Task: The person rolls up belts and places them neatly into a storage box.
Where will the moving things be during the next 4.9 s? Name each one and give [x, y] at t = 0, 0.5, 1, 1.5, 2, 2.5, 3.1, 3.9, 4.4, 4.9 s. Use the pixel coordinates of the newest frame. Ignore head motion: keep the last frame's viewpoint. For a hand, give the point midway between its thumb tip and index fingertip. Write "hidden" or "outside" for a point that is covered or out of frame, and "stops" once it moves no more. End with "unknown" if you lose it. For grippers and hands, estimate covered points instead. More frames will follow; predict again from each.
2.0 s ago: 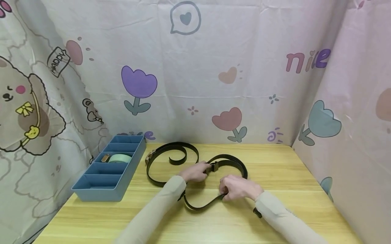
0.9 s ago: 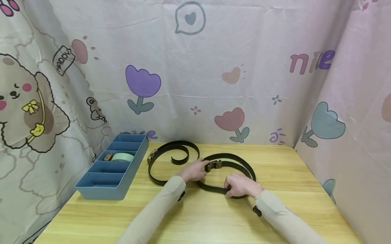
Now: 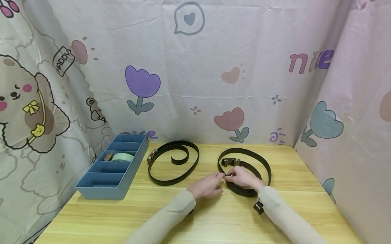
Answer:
black belt with dark metal buckle: [243, 165] [242, 165] [244, 173] [246, 180] [251, 179] [257, 171] stops
left hand: [222, 187] [228, 191] [230, 193] [229, 199] [209, 197] [204, 195] [203, 194] [205, 193] stops
right hand: [223, 180] [243, 170] [257, 172] [262, 169] [272, 169] [261, 160] [212, 196] stops

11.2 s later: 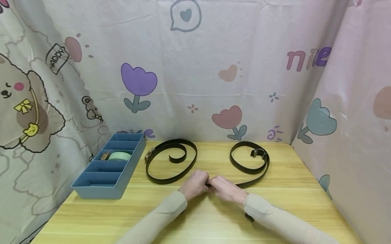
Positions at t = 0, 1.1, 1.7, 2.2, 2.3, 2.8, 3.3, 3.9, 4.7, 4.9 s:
black belt with dark metal buckle: [247, 171] [247, 172] [245, 172] [244, 173] [244, 172] [243, 173] stops

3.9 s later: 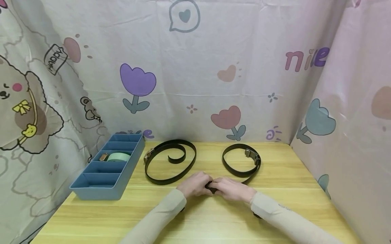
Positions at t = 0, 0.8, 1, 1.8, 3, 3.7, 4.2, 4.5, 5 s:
black belt with dark metal buckle: [240, 174] [239, 174] [239, 175] [237, 174] [234, 174] [232, 174] stops

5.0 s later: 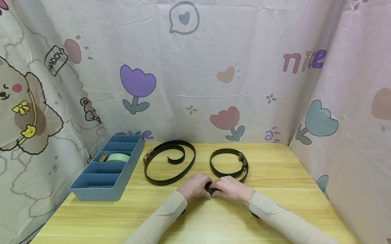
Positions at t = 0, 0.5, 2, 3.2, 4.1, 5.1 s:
black belt with dark metal buckle: [229, 174] [229, 174] [230, 172] [246, 181] [251, 169] [248, 169]
right hand: [207, 197] [208, 195] [233, 172] [237, 168] [210, 196] [210, 195]

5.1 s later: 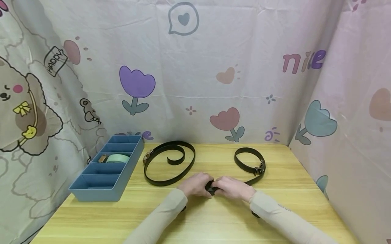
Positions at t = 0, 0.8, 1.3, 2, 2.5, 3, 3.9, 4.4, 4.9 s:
black belt with dark metal buckle: [248, 169] [247, 170] [245, 170] [242, 170] [240, 170] [237, 170] [233, 171] [229, 178] [236, 177]
right hand: [210, 195] [208, 196] [210, 195] [210, 194] [210, 194] [210, 194] [211, 191] [220, 178] [239, 171]

